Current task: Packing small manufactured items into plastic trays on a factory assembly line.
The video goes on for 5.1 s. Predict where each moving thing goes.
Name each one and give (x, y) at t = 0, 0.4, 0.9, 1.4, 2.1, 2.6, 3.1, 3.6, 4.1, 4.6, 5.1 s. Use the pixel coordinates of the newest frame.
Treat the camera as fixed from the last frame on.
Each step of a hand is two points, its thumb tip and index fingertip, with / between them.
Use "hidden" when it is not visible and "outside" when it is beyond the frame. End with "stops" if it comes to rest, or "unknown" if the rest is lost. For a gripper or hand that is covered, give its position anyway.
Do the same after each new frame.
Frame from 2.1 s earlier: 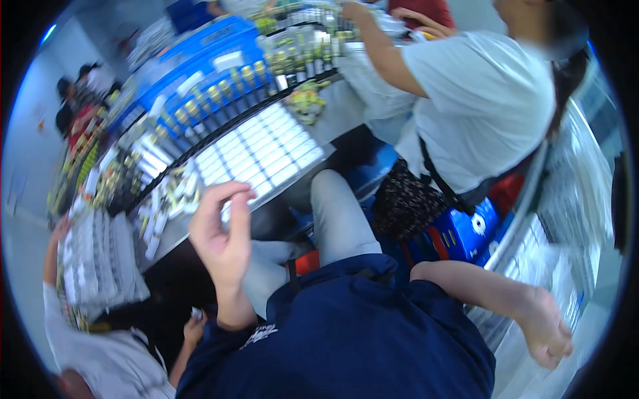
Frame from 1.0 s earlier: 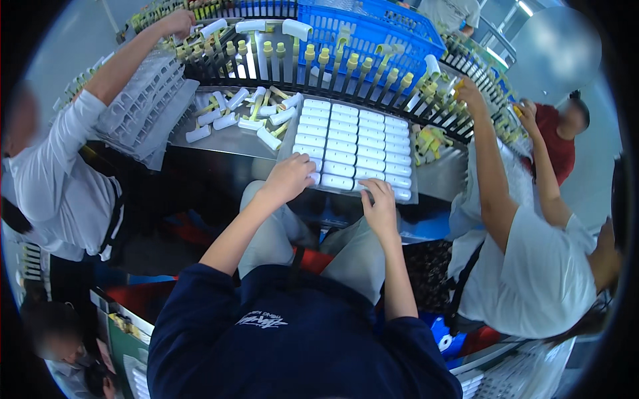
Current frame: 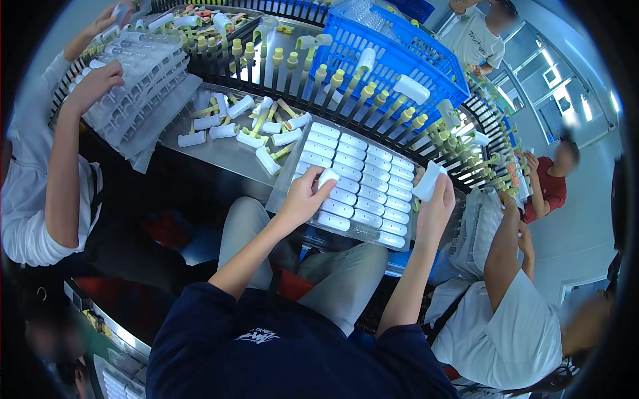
white plastic shell: (327, 178) (418, 73) (370, 55) (322, 43) (290, 36) (290, 36) hidden hidden hidden hidden hidden
white plastic shell: (428, 182) (397, 203) (440, 196) (413, 72) (342, 50) hidden hidden hidden hidden hidden hidden
white plastic shell: (333, 221) (333, 221) (333, 221) (333, 221) (346, 212) (329, 43) (279, 22) (236, 21) hidden hidden hidden
white plastic shell: (391, 239) (391, 239) (391, 239) (391, 239) (391, 239) (390, 233) (388, 235) (393, 236) (419, 104) (352, 54) (332, 46)
white plastic shell: (337, 208) (337, 208) (337, 208) (337, 208) (337, 208) (337, 208) (337, 208) (337, 208) (341, 196) (340, 196) (384, 108)
left hand: (334, 187)/(329, 178) (424, 81)/(407, 82) (375, 67)/(372, 63) (319, 55)/(322, 37) (341, 224)/(345, 219) (321, 50)/(333, 35) (279, 26)/(288, 17) (237, 33)/(236, 12) (351, 208)/(355, 201) (339, 209)/(346, 201) (380, 115)/(373, 107)
right hand: (443, 177)/(431, 169) (413, 194)/(403, 186) (453, 190)/(444, 181) (410, 68)/(416, 74) (334, 89)/(345, 58) (386, 237)/(386, 226) (383, 242)/(385, 230) (388, 244)/(392, 230) (425, 95)/(430, 97) (343, 69)/(356, 49) (384, 190)/(385, 183)

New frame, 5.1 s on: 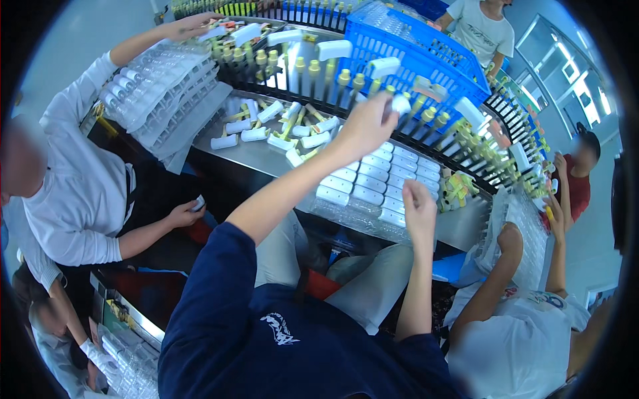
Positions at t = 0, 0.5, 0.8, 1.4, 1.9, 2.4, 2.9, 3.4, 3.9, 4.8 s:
white plastic shell: (398, 106) (387, 59) (354, 50) (281, 39) hidden hidden hidden hidden hidden hidden
white plastic shell: (417, 224) (417, 225) (417, 223) (419, 215) (475, 122) (403, 72) (366, 58) (366, 58) (366, 58) hidden
white plastic shell: (332, 197) (332, 197) (332, 197) (332, 197) (336, 198) (335, 196) (352, 146) (418, 67) (361, 38) hidden
left hand: (396, 114)/(390, 107) (379, 60)/(373, 54) (344, 65)/(342, 45) (344, 178)/(345, 167) (328, 199)/(335, 189) (321, 198)/(331, 190) (344, 163)/(347, 139) (412, 77)/(412, 65) (360, 48)/(351, 39) (265, 50)/(259, 31)
right hand: (406, 188)/(407, 182) (409, 228)/(412, 221) (415, 230)/(418, 219) (425, 224)/(428, 214) (480, 112)/(479, 117) (401, 79)/(413, 68) (390, 193)/(395, 181) (383, 222)/(382, 209) (381, 222)/(382, 209) (393, 218)/(393, 206)

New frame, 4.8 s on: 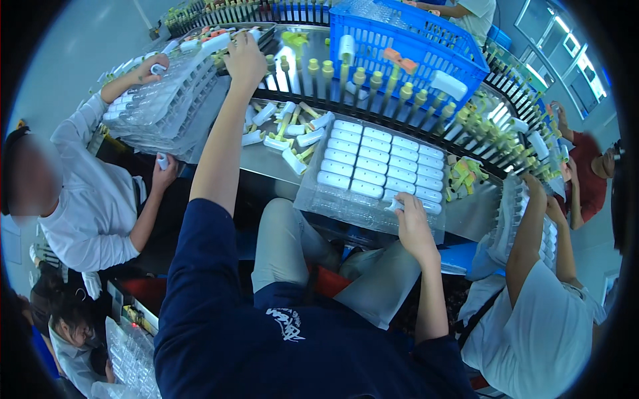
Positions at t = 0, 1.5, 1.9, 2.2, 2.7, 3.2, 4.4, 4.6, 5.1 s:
white plastic shell: (395, 196) (408, 160) (440, 70) (419, 64) (370, 46) (259, 41) hidden hidden hidden
white plastic shell: (430, 206) (430, 206) (420, 205) (420, 204) (424, 102) (341, 46) hidden hidden hidden
white plastic shell: (366, 189) (366, 189) (366, 189) (366, 189) (366, 189) (344, 180) (424, 50) (410, 61) (344, 49)
white plastic shell: (428, 195) (428, 195) (428, 195) (428, 195) (428, 195) (428, 195) (420, 193) (422, 192) (460, 162)
left hand: (257, 53)/(248, 36) (399, 170)/(400, 153) (442, 81)/(434, 69) (415, 76)/(411, 63) (365, 75)/(363, 42) (352, 174)/(350, 165) (423, 58)/(419, 46) (407, 68)/(405, 59) (354, 120)/(355, 101)
right hand: (398, 211)/(398, 198) (430, 196)/(436, 189) (421, 211)/(424, 199) (423, 210)/(423, 200) (427, 97)/(431, 95) (345, 51)/(351, 46) (423, 197)/(424, 187) (424, 197)/(426, 187) (466, 156)/(469, 150)

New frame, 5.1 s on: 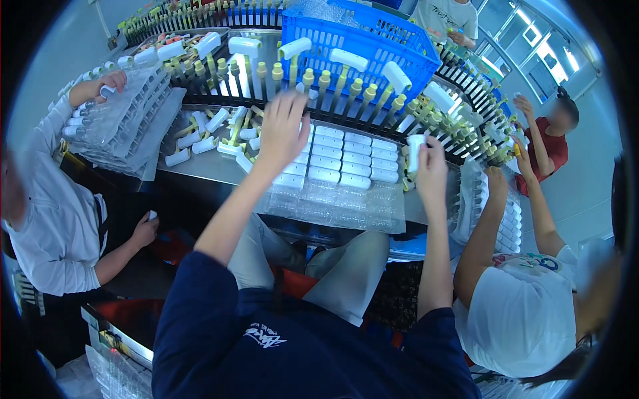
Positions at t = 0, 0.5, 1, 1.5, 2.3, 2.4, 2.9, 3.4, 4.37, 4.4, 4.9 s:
white plastic shell: (415, 152) (449, 92) (386, 67) (240, 42) (240, 42) (240, 42) (240, 42) (240, 42) hidden hidden hidden
white plastic shell: (290, 181) (299, 182) (304, 178) (332, 106) (306, 37) (297, 32) (284, 46) (284, 46) hidden hidden hidden
white plastic shell: (354, 181) (354, 181) (354, 181) (354, 181) (349, 179) (348, 179) (374, 140) (399, 63) (319, 51) (319, 51) hidden
white plastic shell: (295, 169) (295, 169) (295, 169) (295, 169) (295, 169) (295, 169) (295, 169) (292, 168) (310, 134) (317, 126) (374, 62)
left hand: (305, 119)/(306, 100) (288, 184)/(291, 174) (296, 184)/(298, 172) (328, 115)/(325, 96) (302, 42)/(298, 39) (295, 45)/(292, 42) (285, 103)/(281, 83) (309, 180)/(310, 172) (313, 146)/(312, 130) (320, 135)/(318, 119) (374, 61)/(385, 56)
right hand: (422, 146)/(424, 139) (454, 86)/(458, 94) (392, 72)/(402, 59) (360, 177)/(360, 170) (352, 185)/(354, 174) (352, 185)/(354, 175) (375, 146)/(380, 138) (400, 59)/(406, 54) (326, 176)/(325, 167) (325, 176)/(325, 167) (321, 179)/(321, 169)

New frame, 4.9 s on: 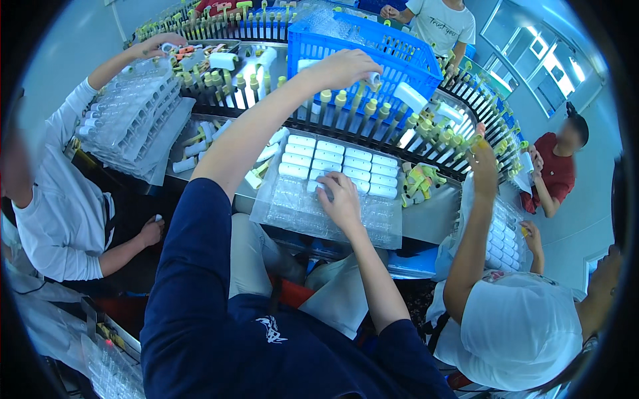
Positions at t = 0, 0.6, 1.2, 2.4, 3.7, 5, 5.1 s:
white plastic shell: (373, 78) (317, 66) (245, 55) hidden hidden hidden hidden
white plastic shell: (316, 187) (320, 186) (376, 130) hidden hidden hidden hidden
white plastic shell: (323, 176) (323, 176) (323, 176) (329, 177) (317, 46) hidden hidden
left hand: (373, 77)/(385, 72) (324, 86)/(325, 65) (321, 178)/(321, 168) (325, 182)/(328, 170) (318, 54)/(305, 54) (208, 58)/(200, 51) (201, 62)/(192, 53)
right hand: (321, 192)/(321, 183) (323, 192)/(324, 182) (388, 122)/(392, 120) (369, 186)/(372, 178) (359, 188)/(360, 179) stops

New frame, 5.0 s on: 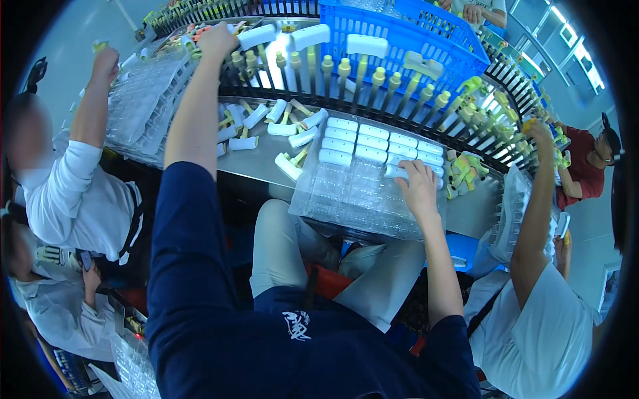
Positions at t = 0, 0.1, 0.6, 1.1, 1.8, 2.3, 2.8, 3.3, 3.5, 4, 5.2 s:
white plastic shell: (396, 173) (396, 173) (417, 67) (338, 39) (267, 34) hidden hidden hidden hidden hidden hidden
white plastic shell: (335, 158) (335, 158) (342, 151) (339, 144) (328, 35) hidden hidden hidden hidden hidden hidden
white plastic shell: (435, 183) (435, 183) (435, 183) (435, 183) (426, 180) (421, 177) (427, 174) (440, 57) (390, 47) (336, 37) hidden
white plastic shell: (370, 155) (370, 155) (370, 155) (370, 155) (370, 155) (370, 155) (370, 155) (375, 156) (373, 156) (381, 64) (261, 30)
left hand: (232, 38)/(223, 31) (225, 42)/(214, 33) (342, 165)/(350, 154) (344, 161)/(350, 150) (329, 40)/(338, 27) (281, 46)/(279, 27) (370, 153)/(372, 144) (380, 160)/(381, 151) (377, 157)/(378, 148) (378, 71)/(390, 55) (269, 39)/(253, 31)
right hand: (400, 180)/(403, 167) (400, 180)/(402, 168) (429, 77)/(426, 59) (339, 73)/(342, 34) (429, 186)/(432, 171) (419, 183)/(420, 173) (429, 185)/(428, 171) (434, 44)/(445, 46) (383, 54)/(396, 42) (444, 127)/(450, 111) (423, 175)/(425, 165)

